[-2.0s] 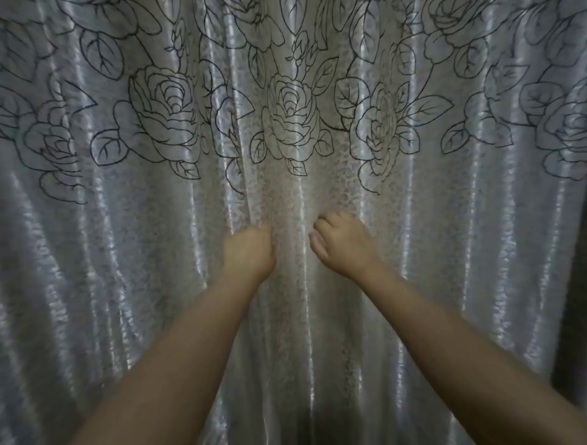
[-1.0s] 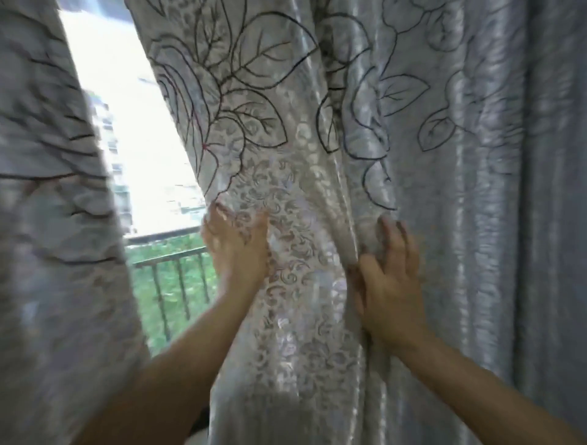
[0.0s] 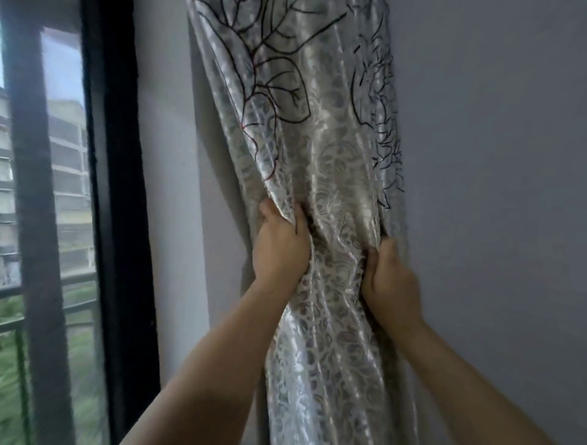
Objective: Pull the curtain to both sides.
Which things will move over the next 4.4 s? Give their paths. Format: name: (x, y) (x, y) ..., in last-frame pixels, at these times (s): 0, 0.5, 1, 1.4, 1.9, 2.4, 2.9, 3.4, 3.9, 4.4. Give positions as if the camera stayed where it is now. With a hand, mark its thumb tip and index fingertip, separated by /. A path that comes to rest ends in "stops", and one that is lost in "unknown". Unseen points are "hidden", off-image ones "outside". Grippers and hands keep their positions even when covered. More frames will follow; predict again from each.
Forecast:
silver floral curtain panel: (326, 216) (363, 202) (379, 192) (375, 170) (386, 165) (378, 180) (381, 208) (343, 278) hidden hidden
left hand: (292, 199)/(257, 195) (354, 214)/(341, 216) (374, 214)/(359, 207) (352, 154)/(323, 167) (368, 178)/(356, 183) (360, 192)/(341, 196) (328, 227)/(308, 213) outside unknown
right hand: (370, 247)/(371, 255) (392, 245)/(396, 248) (389, 199)/(412, 202) (402, 134)/(412, 119) (409, 161)/(409, 154) (399, 163)/(402, 152) (359, 205)/(357, 182) (218, 316)/(205, 294) unknown

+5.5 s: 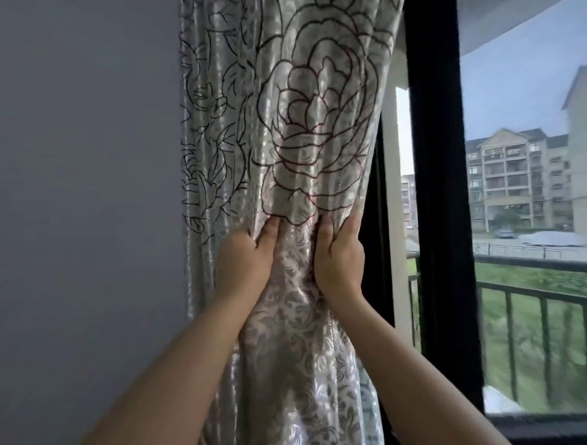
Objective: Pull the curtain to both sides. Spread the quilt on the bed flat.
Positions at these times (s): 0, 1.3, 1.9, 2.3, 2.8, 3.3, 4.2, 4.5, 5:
silver floral curtain panel: (280, 211) (209, 218) (174, 210) (195, 214) (204, 221) (228, 242) hidden hidden hidden
left hand: (274, 213)/(266, 245) (217, 184)/(214, 191) (166, 206)/(164, 212) (197, 217)/(191, 220) (215, 232)/(216, 228) (282, 271)/(280, 272) unknown
right hand: (326, 215)/(347, 202) (248, 181)/(258, 181) (196, 203)/(205, 205) (224, 208)/(232, 211) (235, 236)/(240, 229) (303, 269)/(304, 260) unknown

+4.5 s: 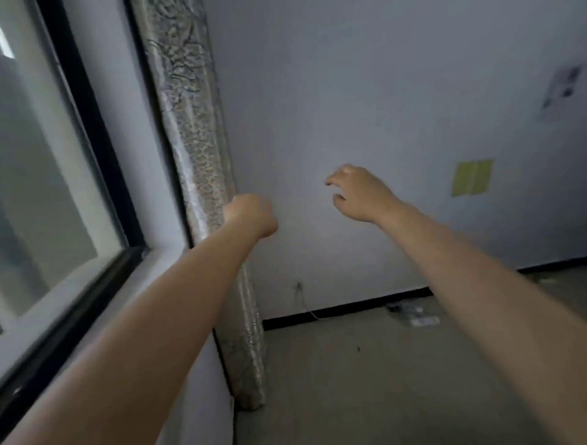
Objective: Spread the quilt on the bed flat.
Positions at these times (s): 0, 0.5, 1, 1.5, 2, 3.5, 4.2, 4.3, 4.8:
left hand: (264, 214)/(259, 209) (470, 194)/(468, 186) (556, 163)/(554, 162) outside outside outside outside outside outside
right hand: (337, 193)/(327, 180) (541, 187)/(539, 174) outside outside outside outside outside unknown

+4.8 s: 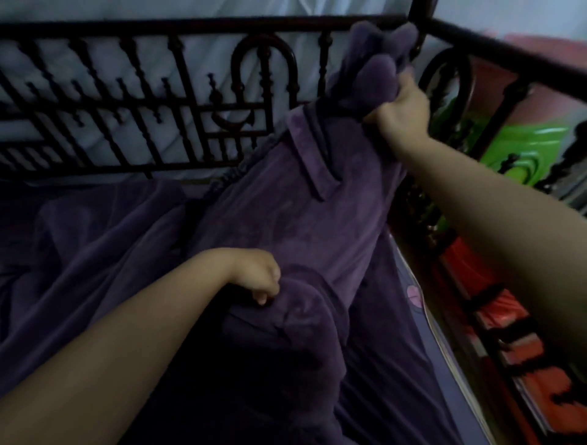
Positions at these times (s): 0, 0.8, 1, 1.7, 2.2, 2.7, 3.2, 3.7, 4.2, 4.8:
purple plush quilt: (238, 294) (246, 280) (239, 275) (319, 195) (282, 245) (278, 261) (269, 300) (250, 376) outside outside
left hand: (271, 291)/(266, 296) (282, 263)/(259, 245) (277, 276)/(262, 268) (294, 128)/(277, 142) (326, 228)/(322, 215) (322, 259)/(317, 247) (314, 300)/(316, 302) (334, 387)/(317, 345) outside unknown
right hand: (363, 117)/(379, 100) (329, 276)/(362, 278) (325, 286)/(351, 287) (408, 107)/(422, 89) (342, 241)/(349, 231) (330, 262)/(339, 248) (369, 288)/(369, 283) (361, 379)/(368, 369) outside unknown

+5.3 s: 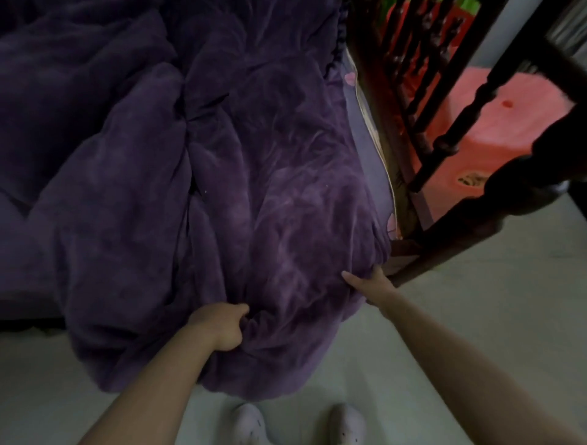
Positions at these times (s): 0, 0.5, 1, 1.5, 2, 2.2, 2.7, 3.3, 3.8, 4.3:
purple plush quilt: (197, 165) (191, 171) (221, 180) (206, 167) (202, 169) (200, 176) (217, 183) (209, 174) (224, 144) (224, 144)
left hand: (239, 329)/(245, 323) (256, 328)/(257, 318) (223, 388)/(227, 391) (274, 390)/(274, 383) (279, 296)/(268, 276) (296, 286)/(288, 264) (359, 287)/(348, 239) (269, 250)/(261, 235) (67, 234)/(61, 222) outside
right hand: (339, 274)/(363, 267) (379, 278)/(376, 277) (536, 405)/(525, 398) (405, 362)/(411, 367) (380, 247)/(414, 245) (381, 247)/(411, 243) (437, 235)/(430, 203) (315, 262)/(308, 234) (231, 231)/(239, 224) (110, 144)/(131, 145)

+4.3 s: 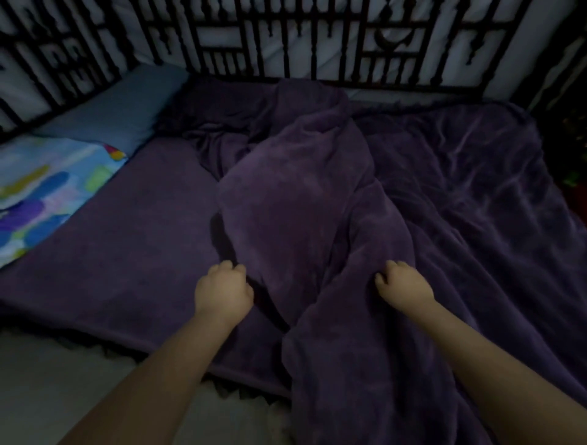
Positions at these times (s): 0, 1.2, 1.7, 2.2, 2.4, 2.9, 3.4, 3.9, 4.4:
purple plush quilt: (385, 229) (336, 202) (267, 214) (258, 232) (259, 226) (319, 230) (319, 230) (215, 126) (198, 125)
left hand: (243, 275)/(236, 275) (236, 185)/(224, 178) (78, 242)/(79, 231) (40, 293)/(52, 294) (47, 272)/(61, 273) (111, 159)/(121, 163) (153, 123)/(159, 125) (187, 109)/(190, 119) (171, 122)/(177, 134)
right hand: (378, 272)/(388, 272) (297, 189)/(302, 187) (154, 227)/(153, 230) (151, 299)/(162, 296) (160, 299)/(181, 298) (156, 156)/(164, 163) (188, 107)/(204, 100) (217, 109)/(220, 89) (202, 127)/(195, 110)

